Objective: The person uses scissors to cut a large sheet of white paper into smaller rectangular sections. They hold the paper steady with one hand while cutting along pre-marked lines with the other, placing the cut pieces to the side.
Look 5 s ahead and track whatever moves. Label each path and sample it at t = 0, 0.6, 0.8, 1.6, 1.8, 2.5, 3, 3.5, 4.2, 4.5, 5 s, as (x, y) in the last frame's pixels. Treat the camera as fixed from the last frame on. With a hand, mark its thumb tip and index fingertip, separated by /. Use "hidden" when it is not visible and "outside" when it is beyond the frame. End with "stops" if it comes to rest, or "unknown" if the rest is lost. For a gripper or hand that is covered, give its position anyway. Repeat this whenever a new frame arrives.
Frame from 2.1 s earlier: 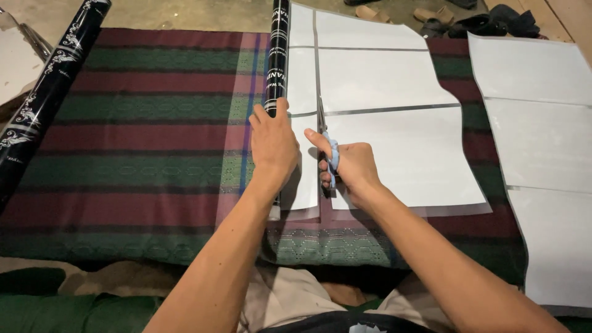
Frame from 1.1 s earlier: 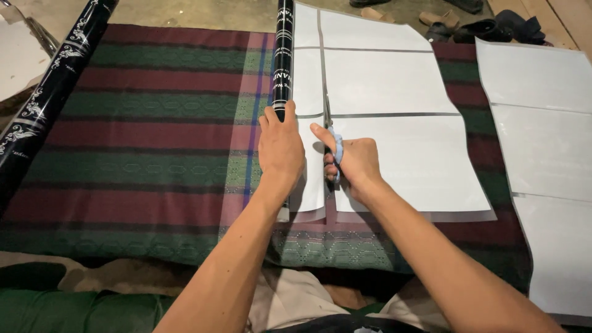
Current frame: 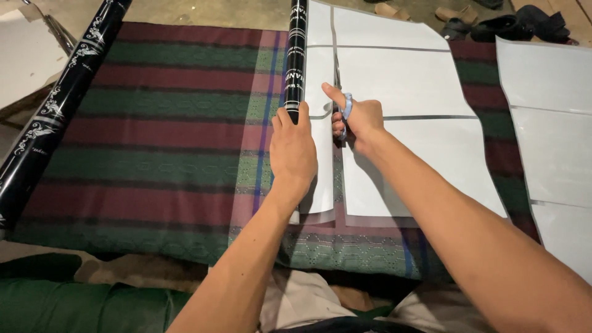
scissors with light blue handles: (342, 100) (343, 131) (342, 136) (386, 97) (378, 105) (364, 127) (351, 137) (346, 136) (341, 132) (336, 126) (333, 127)
black printed roll with white lettering and white backing: (295, 91) (290, 112) (288, 114) (279, 113) stops
white three-panel paper sheet: (405, 100) (405, 100) (405, 100) (417, 118) (416, 118) (409, 117) (403, 120) (407, 120) (402, 118) (399, 116) (397, 116)
left hand: (295, 134)/(303, 109) (289, 176)/(298, 139) (288, 178)/(295, 145) (409, 268)/(409, 188) (404, 274)/(413, 206) (392, 240)/(395, 237) (378, 245)/(372, 256) (361, 238)/(380, 238) (356, 225)/(357, 223) (357, 227)/(363, 222) (295, 137)/(297, 134)
right hand: (322, 86)/(335, 110) (321, 114)/(330, 140) (319, 124)/(331, 150) (362, 122)/(379, 133) (354, 125)/(391, 142) (347, 109)/(350, 147) (337, 112)/(339, 153) (328, 122)/(332, 153) (328, 111)/(327, 146) (316, 106)/(321, 140) (315, 105)/(318, 140)

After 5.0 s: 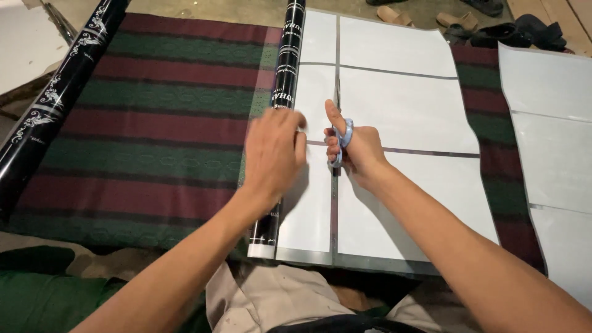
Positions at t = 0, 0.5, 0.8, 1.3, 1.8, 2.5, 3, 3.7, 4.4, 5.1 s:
scissors with light blue handles: (340, 123) (338, 125) (337, 122) (341, 115) (341, 115) (341, 111) (342, 102) (342, 90) (343, 123) (343, 106)
black printed roll with white lettering and white backing: (281, 107) (281, 109) (282, 107) (285, 106) (284, 106) (284, 105) (285, 106) (284, 106) (278, 138) (279, 137)
left hand: (302, 132)/(303, 129) (300, 133)/(295, 114) (302, 133)/(295, 113) (302, 133)/(297, 114) (302, 132)/(296, 115) (301, 132)/(295, 113) (302, 132)/(295, 112) (288, 143)/(295, 115) (286, 154)/(290, 114) (282, 147)/(291, 113)
right hand: (324, 100)/(324, 136) (321, 103)/(325, 136) (320, 103)/(324, 135) (324, 97)/(329, 130) (322, 94)/(327, 129) (324, 93)/(329, 126) (325, 83)/(329, 117) (324, 74)/(329, 108) (320, 104)/(327, 137) (323, 89)/(333, 122)

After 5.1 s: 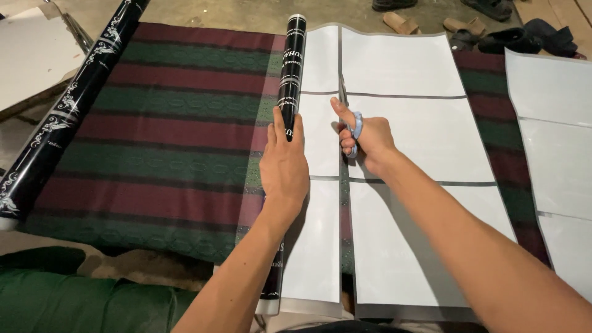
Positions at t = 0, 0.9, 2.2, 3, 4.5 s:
scissors with light blue handles: (349, 113) (348, 90) (350, 79) (351, 69) (349, 56)
left hand: (288, 153)/(297, 120) (289, 150)/(297, 119) (289, 154)/(298, 117) (289, 149)/(298, 115) (307, 108)/(309, 87)
right hand: (329, 97)/(338, 128) (335, 71)/(336, 106) (339, 57)/(337, 93) (340, 48)/(339, 83) (338, 34)/(338, 68)

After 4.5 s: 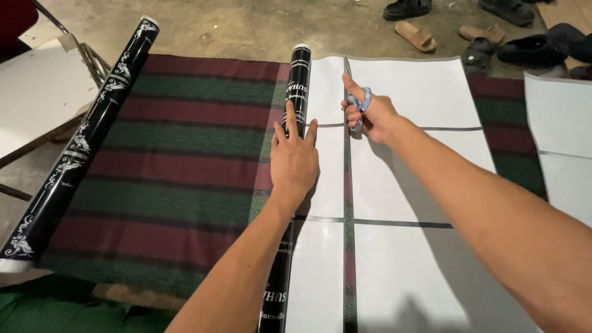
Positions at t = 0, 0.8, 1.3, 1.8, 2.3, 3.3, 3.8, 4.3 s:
scissors with light blue handles: (353, 94) (355, 81) (381, 97) (488, 156) (534, 166) outside outside outside
white three-panel paper sheet: (426, 174) (426, 174) (426, 174) (416, 182) (459, 192) outside outside outside
left hand: (311, 148)/(313, 124) (312, 148)/(312, 120) (319, 152)/(322, 131) (380, 191)/(347, 167) (419, 184)/(417, 162) (575, 212)/(555, 188) outside/(575, 191) (544, 182)/(538, 163)
right hand: (341, 74)/(343, 105) (341, 58)/(347, 89) (362, 119)/(384, 128) (453, 185)/(513, 172) (524, 206)/(541, 194) outside outside outside

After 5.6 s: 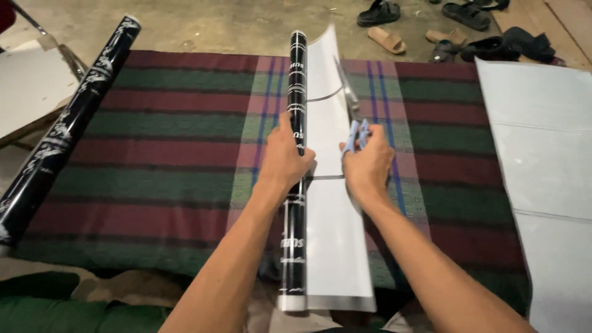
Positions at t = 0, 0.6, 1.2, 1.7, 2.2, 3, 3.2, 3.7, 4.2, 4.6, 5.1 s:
scissors with light blue handles: (354, 115) (393, 102) (422, 103) (435, 102) (438, 118) (442, 118) (444, 123) (451, 96) (346, 191) (347, 231) (329, 225)
black printed roll with white lettering and white backing: (296, 153) (293, 140) (271, 138) (277, 122) (277, 116) (284, 92) (282, 93) (286, 76) (288, 70) (288, 72) (286, 81)
left hand: (305, 152)/(291, 117) (311, 139)/(284, 118) (278, 146)/(265, 118) (289, 147)/(269, 111) (284, 181)/(267, 139) (295, 162)/(273, 121) (291, 183)/(272, 141) (295, 157)/(279, 121) (297, 144)/(299, 133) stops
right hand: (343, 147)/(363, 135) (377, 135)/(400, 122) (404, 133)/(429, 122) (409, 129)/(437, 121) (416, 149)/(443, 140) (425, 152)/(449, 141) (427, 158)/(452, 147) (425, 128)/(455, 119) (327, 193)/(334, 215) (329, 222)/(337, 260) (309, 220)/(316, 250)

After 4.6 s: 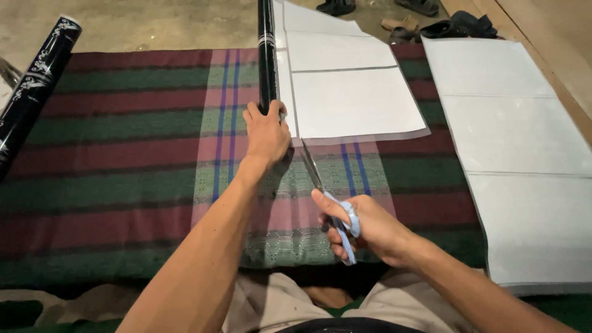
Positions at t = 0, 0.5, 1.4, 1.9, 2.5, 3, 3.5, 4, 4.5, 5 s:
scissors with light blue handles: (329, 199) (312, 195) (304, 192) (303, 193) (303, 183) (300, 173) (299, 167) (301, 154) (301, 143) (298, 133)
black printed roll with white lettering and white backing: (267, 52) (265, 58) (263, 65) stops
right hand: (311, 191)/(321, 229) (292, 191)/(301, 222) (282, 186)/(292, 216) (282, 189)/(294, 217) (282, 182)/(296, 207) (279, 169)/(291, 196) (278, 162)/(291, 191) (281, 149)/(295, 174) (283, 137)/(298, 156) (277, 128)/(290, 144)

